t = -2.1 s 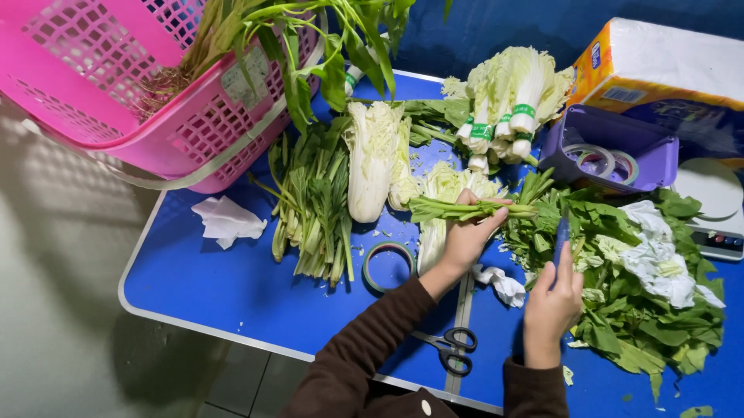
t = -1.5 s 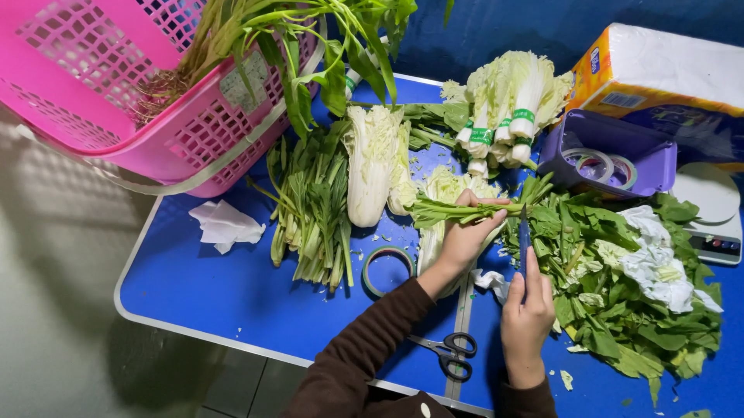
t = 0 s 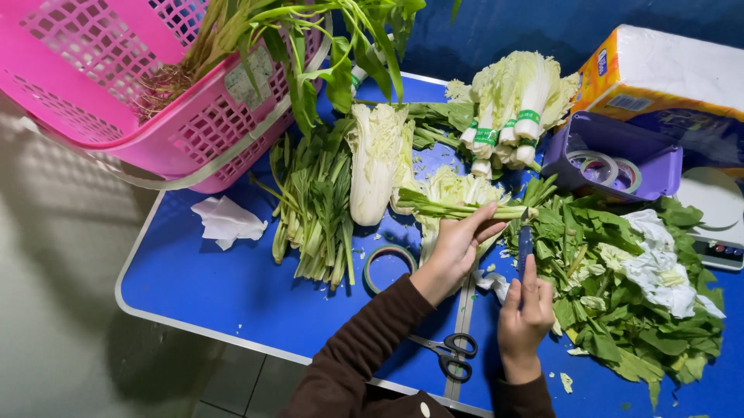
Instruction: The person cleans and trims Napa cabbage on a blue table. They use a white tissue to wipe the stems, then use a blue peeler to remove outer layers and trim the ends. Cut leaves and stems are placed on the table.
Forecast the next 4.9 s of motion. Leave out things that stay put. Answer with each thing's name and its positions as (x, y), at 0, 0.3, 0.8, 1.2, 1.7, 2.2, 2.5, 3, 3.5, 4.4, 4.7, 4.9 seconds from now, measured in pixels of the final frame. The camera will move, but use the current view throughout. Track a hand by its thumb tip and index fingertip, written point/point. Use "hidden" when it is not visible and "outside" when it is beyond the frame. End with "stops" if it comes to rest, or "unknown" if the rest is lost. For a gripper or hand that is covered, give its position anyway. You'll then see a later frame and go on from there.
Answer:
bunch of green leafy stalks: (463, 209) (468, 213) (475, 221) (470, 220) (479, 215) (469, 215) (468, 215) (470, 215) (480, 211) (474, 219) (477, 221) (479, 214)
blue utility knife: (524, 247) (526, 244) (536, 244) (535, 236) (543, 237) (541, 242) (533, 244) (561, 247) (538, 248) (538, 240) (550, 239) (575, 248)
left hand: (493, 205)/(496, 204) (495, 208)/(496, 206) (505, 218)/(497, 222) (508, 217)/(495, 228) (518, 209)/(505, 221) (501, 207)/(491, 218) (501, 208)/(487, 219) (505, 206)/(496, 219) (497, 198)/(510, 206) (508, 214)/(505, 214) (508, 219)/(507, 220) (513, 214)/(514, 214)
right hand: (517, 282)/(532, 260) (518, 275)/(534, 255) (528, 274)/(542, 255) (528, 269)/(545, 247) (526, 267)/(550, 239) (529, 271)/(551, 249) (522, 271)/(542, 249) (547, 277)/(569, 253) (530, 278)/(547, 255) (530, 273)/(548, 247) (540, 271)/(562, 243) (564, 271)/(588, 245)

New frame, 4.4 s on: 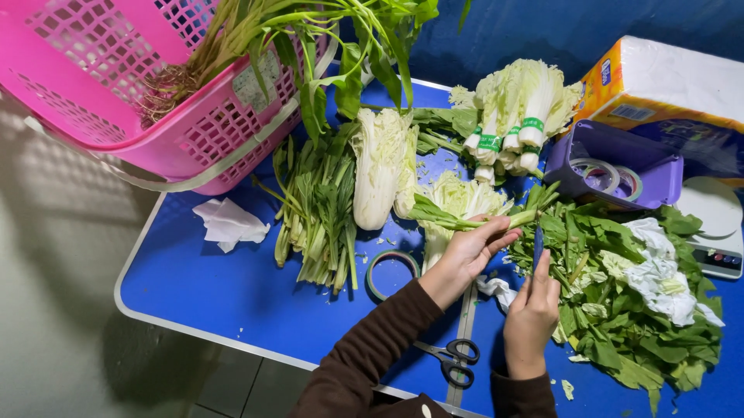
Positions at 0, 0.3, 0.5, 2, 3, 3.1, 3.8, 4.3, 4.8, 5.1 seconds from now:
bunch of green leafy stalks: (474, 224) (477, 227) (479, 220) (464, 221) (464, 220) (464, 221) (460, 211) (463, 241) (489, 293) (493, 295)
blue utility knife: (538, 246) (550, 245) (574, 254) (556, 260) (522, 260) (536, 264) (532, 266) (535, 318) (518, 321) (519, 332)
left hand: (508, 220)/(505, 220) (509, 224)/(507, 226) (513, 219)/(514, 219) (493, 210)/(495, 213) (505, 229)/(503, 209) (505, 232)/(503, 213) (500, 221)/(493, 209) (493, 272)/(498, 252) (502, 328)/(503, 328) (507, 326)/(510, 321)
right hand: (530, 278)/(548, 254) (539, 276)/(562, 249) (563, 277)/(587, 252) (543, 288)/(565, 265) (516, 289)/(531, 271) (525, 290)/(544, 268) (523, 290)/(542, 267) (537, 328)/(544, 307) (523, 326)/(520, 306) (525, 331)/(523, 312)

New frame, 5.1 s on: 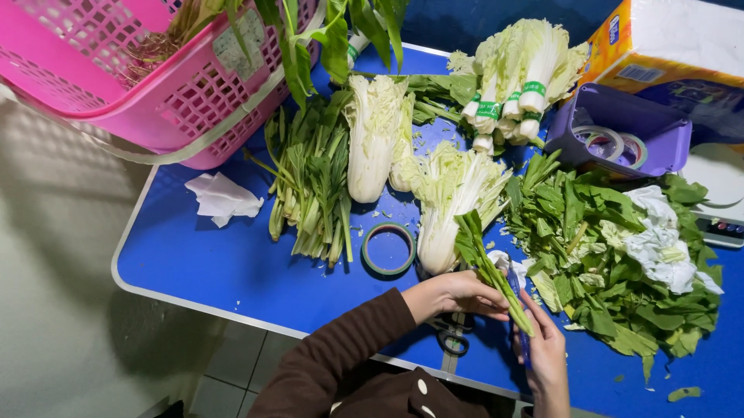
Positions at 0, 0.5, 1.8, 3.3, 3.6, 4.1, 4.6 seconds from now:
blue utility knife: (520, 311) (520, 308) (526, 303) (524, 262) (513, 250) (674, 231) (733, 274)
small crumpled white tissue: (507, 265) (507, 265) (507, 265) (507, 265) (507, 254) (657, 208) (549, 248)
left hand: (507, 305)/(511, 301) (510, 304)/(505, 281) (501, 305)/(495, 254) (499, 308)/(511, 275) (497, 315)/(507, 277) (494, 317)/(499, 260) (492, 314)/(508, 272)
right hand: (525, 311)/(524, 291) (514, 314)/(521, 291) (536, 327)/(536, 303) (523, 274)/(521, 269) (515, 270)/(517, 263) (655, 250)/(669, 252) (684, 271)/(697, 275)

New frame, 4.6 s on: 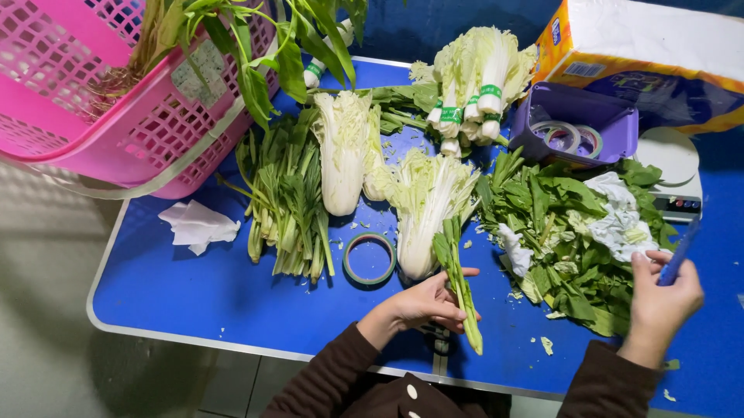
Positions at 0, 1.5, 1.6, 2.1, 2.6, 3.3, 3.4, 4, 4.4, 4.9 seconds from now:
bunch of green leafy stalks: (460, 286) (473, 292) (474, 290) (426, 264) (420, 258) (409, 171) (395, 169) (378, 185) (387, 187) (392, 187)
blue utility knife: (680, 253) (539, 256) (521, 259) (483, 233) (659, 211) (588, 222) (579, 225) (457, 195) (494, 209) (530, 210)
small crumpled white tissue: (514, 248) (514, 248) (514, 248) (476, 244) (627, 233) (639, 243) stops
large crumpled white tissue: (620, 217) (515, 301) (512, 303) (455, 273) (445, 262) (513, 215) (505, 222) (438, 213) (455, 205) (489, 218)
left hand: (464, 315)/(478, 273) (473, 335)/(502, 278) (474, 330)/(490, 299) (438, 304)/(446, 291) (430, 295)/(440, 266) (441, 194)/(443, 185) (431, 187)/(432, 184) (429, 187)/(422, 180) (428, 187)/(421, 182) (429, 197)/(424, 181)
right hand: (638, 255)/(650, 257) (528, 286)/(521, 276) (513, 283)/(507, 271) (485, 254)/(497, 242) (600, 236)/(626, 211) (525, 229)/(536, 233) (520, 226)/(531, 229) (445, 189)/(457, 195) (469, 203)/(469, 193) (506, 213)/(506, 203)

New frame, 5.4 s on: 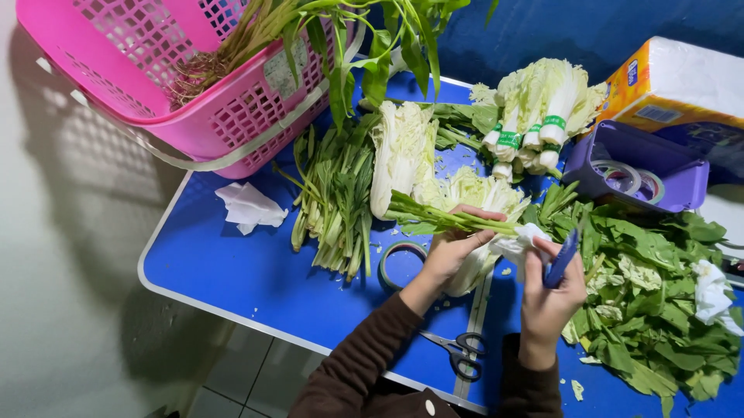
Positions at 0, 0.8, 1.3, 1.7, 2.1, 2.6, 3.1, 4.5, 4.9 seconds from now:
bunch of green leafy stalks: (456, 218) (460, 251) (466, 236) (464, 234) (464, 227) (462, 230) (454, 216) (454, 147) (483, 110)
blue utility knife: (563, 257) (520, 252) (555, 252) (522, 247) (580, 251) (528, 245) (526, 250) (531, 286) (527, 286)
large crumpled white tissue: (522, 244) (526, 242) (543, 225) (534, 230) (550, 238) (531, 234) (526, 226) (508, 275) (512, 277)
left hand: (495, 232)/(494, 220) (495, 258)/(495, 246) (498, 249)/(498, 231) (504, 244)/(500, 229) (497, 238)/(500, 228) (499, 237)/(500, 228) (491, 232)/(494, 226) (458, 184)/(445, 160) (485, 138)/(468, 111)
right hand: (530, 250)/(535, 240) (531, 255)/(529, 243) (526, 252)/(534, 239) (519, 244)/(522, 244) (550, 247)/(557, 246) (518, 242)/(525, 245) (524, 251)/(526, 239) (509, 294)/(515, 279) (510, 296)/(512, 279)

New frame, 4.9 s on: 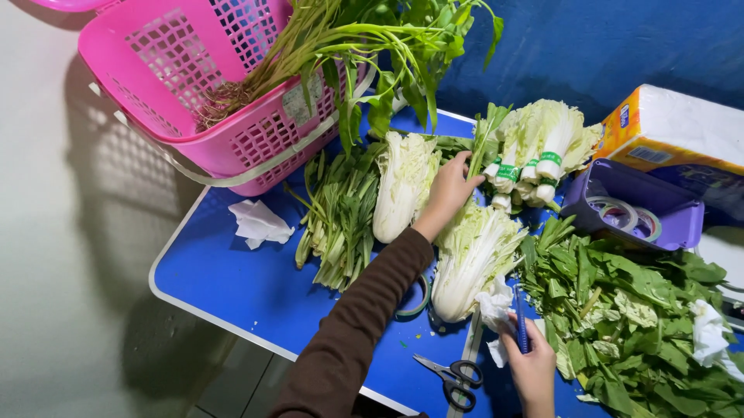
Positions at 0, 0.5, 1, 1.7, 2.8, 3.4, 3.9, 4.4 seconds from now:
bunch of green leafy stalks: (480, 151) (462, 152) (458, 157) stops
blue utility knife: (521, 323) (566, 332) (552, 328) (508, 311) (507, 289) (516, 294) (485, 283) (486, 286)
large crumpled white tissue: (496, 311) (520, 322) (517, 339) stops
left hand: (482, 176)/(468, 151) (465, 161)/(458, 150) (416, 217)/(406, 209) (435, 302)/(425, 269) (466, 309)/(443, 271) (454, 300)/(450, 270) (459, 315)/(458, 289) (457, 315)/(462, 290)
right hand: (503, 332)/(506, 315) (540, 334)/(553, 326) (538, 338)/(552, 336) (495, 325)/(490, 313) (486, 303)/(479, 302) (483, 305)/(497, 293) (487, 311)/(494, 289) (491, 314)/(493, 289)

